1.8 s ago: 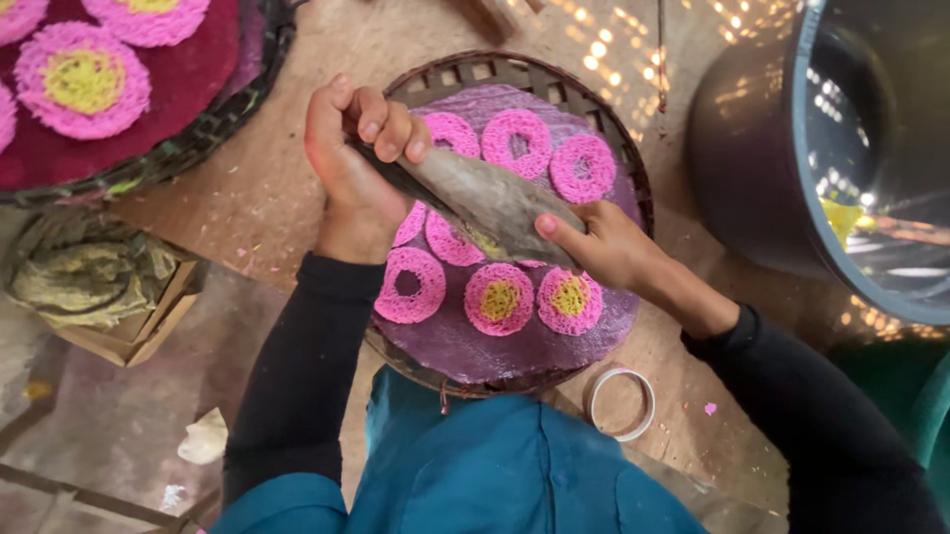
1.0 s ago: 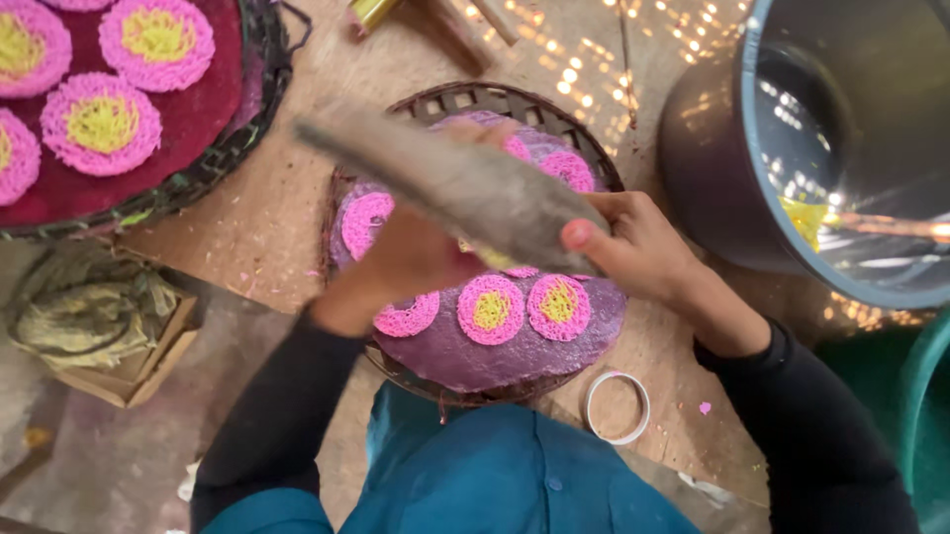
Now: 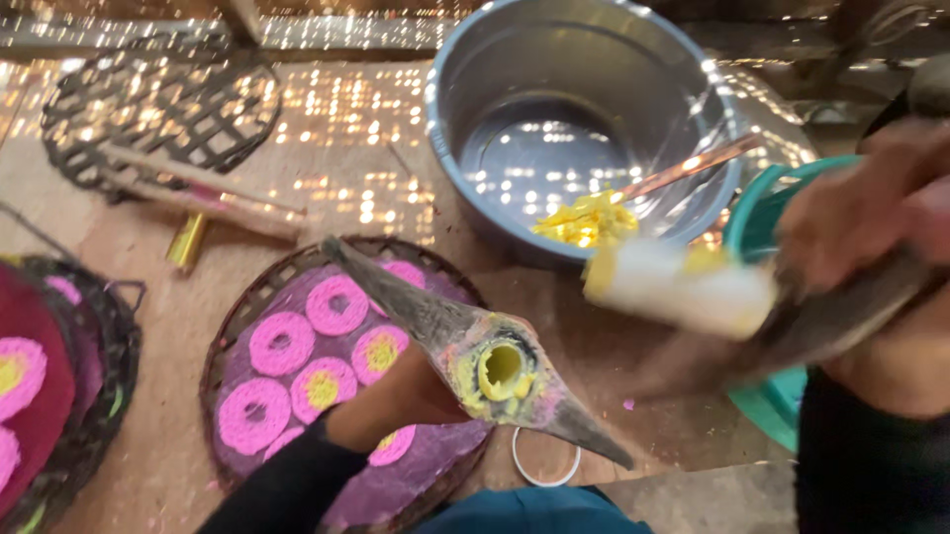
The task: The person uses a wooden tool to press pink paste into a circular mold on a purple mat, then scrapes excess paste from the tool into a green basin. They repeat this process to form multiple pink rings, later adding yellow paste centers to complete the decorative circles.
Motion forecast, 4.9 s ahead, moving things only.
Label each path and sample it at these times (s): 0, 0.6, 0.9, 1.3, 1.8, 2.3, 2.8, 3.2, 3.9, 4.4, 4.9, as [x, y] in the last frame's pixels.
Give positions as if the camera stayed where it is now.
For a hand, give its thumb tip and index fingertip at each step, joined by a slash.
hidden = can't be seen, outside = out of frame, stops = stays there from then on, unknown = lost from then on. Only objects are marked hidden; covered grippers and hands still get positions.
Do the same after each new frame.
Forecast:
wooden press with dough barrel: [493, 371] [512, 177] [535, 178] [550, 174] [564, 160] [556, 150] [607, 139] [558, 70] [455, 39] [285, 119] [427, 255]
wooden plunger with white piston: [772, 323] [567, 95] [560, 97] [560, 89] [565, 86] [539, 87] [572, 83] [532, 38] [508, 65] [495, 202] [610, 234]
wooden spatula with yellow paste: [686, 168] [695, 182] [754, 190] [750, 193] [691, 204] [800, 213] [788, 184] [784, 169] [738, 161] [668, 158] [668, 158]
left hand: [523, 408]/[518, 353] [523, 135]/[505, 116] [543, 141]/[505, 120] [555, 141]/[515, 112] [572, 124]/[537, 109] [581, 142]/[558, 122] [630, 128]/[607, 120] [604, 62]/[567, 44] [496, 50]/[460, 32] [348, 130]/[371, 137] [455, 258]/[425, 219]
right hand: [869, 227]/[867, 249] [610, 207]/[610, 184] [649, 201]/[651, 192] [673, 196]/[680, 193] [606, 205]/[606, 204] [757, 213]/[741, 189] [704, 171]/[690, 145] [752, 142]/[753, 131] [693, 162]/[691, 160] [520, 176]/[522, 169] [615, 228]/[578, 182]

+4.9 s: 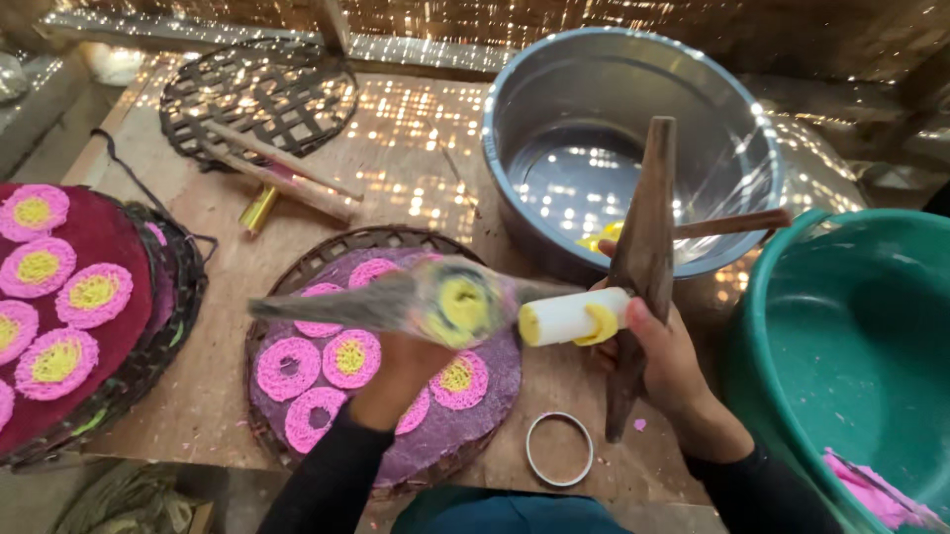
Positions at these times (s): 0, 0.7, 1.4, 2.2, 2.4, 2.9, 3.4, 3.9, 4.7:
wooden press with dough barrel: [453, 304] [447, 403] [379, 429] [339, 396] [343, 390] [322, 373] [364, 330] [382, 309] [432, 295]
wooden plunger with white piston: [631, 304] [490, 357] [378, 391] [328, 358] [332, 355] [317, 338] [356, 297] [375, 274] [432, 264]
left hand: [479, 310]/[455, 270] [449, 427]/[426, 384] [158, 431]/[203, 421] [81, 423]/[132, 416] [99, 406]/[141, 404] [74, 394]/[120, 383] [166, 317]/[197, 326] [173, 290]/[204, 300] [270, 233]/[300, 252]
right hand: [633, 300]/[604, 250] [512, 422]/[482, 391] [423, 394]/[445, 391] [384, 352]/[408, 348] [375, 348]/[411, 345] [370, 329]/[389, 323] [397, 292]/[429, 308] [425, 270]/[452, 275] [476, 270]/[514, 291]

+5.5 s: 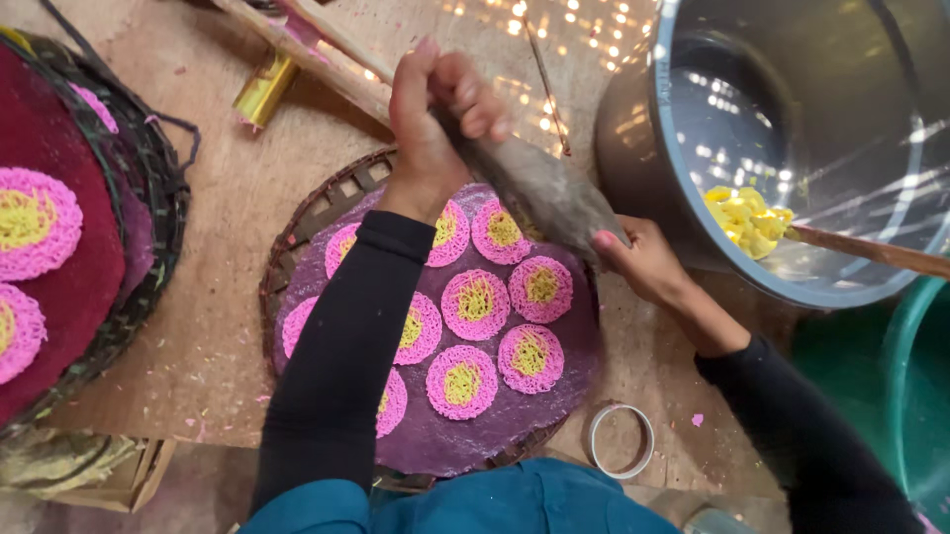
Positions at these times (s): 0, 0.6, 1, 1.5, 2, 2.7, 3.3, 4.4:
wooden press with dough barrel: [522, 211] [664, 358] [693, 356] [681, 343] stops
wooden plunger with white piston: [549, 190] [642, 360] [668, 354] [655, 352] stops
woven tray with purple mat and pink rings: [433, 319] [433, 319] [433, 319] [397, 297] [403, 295] [402, 242] stops
left hand: [420, 37]/[449, 102] [266, 296]/[246, 290] [321, 442]/[299, 432] [372, 439]/[378, 433] [255, 356]/[259, 370] [492, 200]/[474, 211] [519, 124]/[505, 137] [277, 434]/[299, 422]
right hand: [596, 235]/[595, 247] [650, 423]/[702, 416] [662, 396]/[718, 380] [556, 236]/[560, 216] [571, 367]/[554, 340] [664, 464]/[681, 480] [628, 438]/[643, 445] [595, 376]/[592, 350]

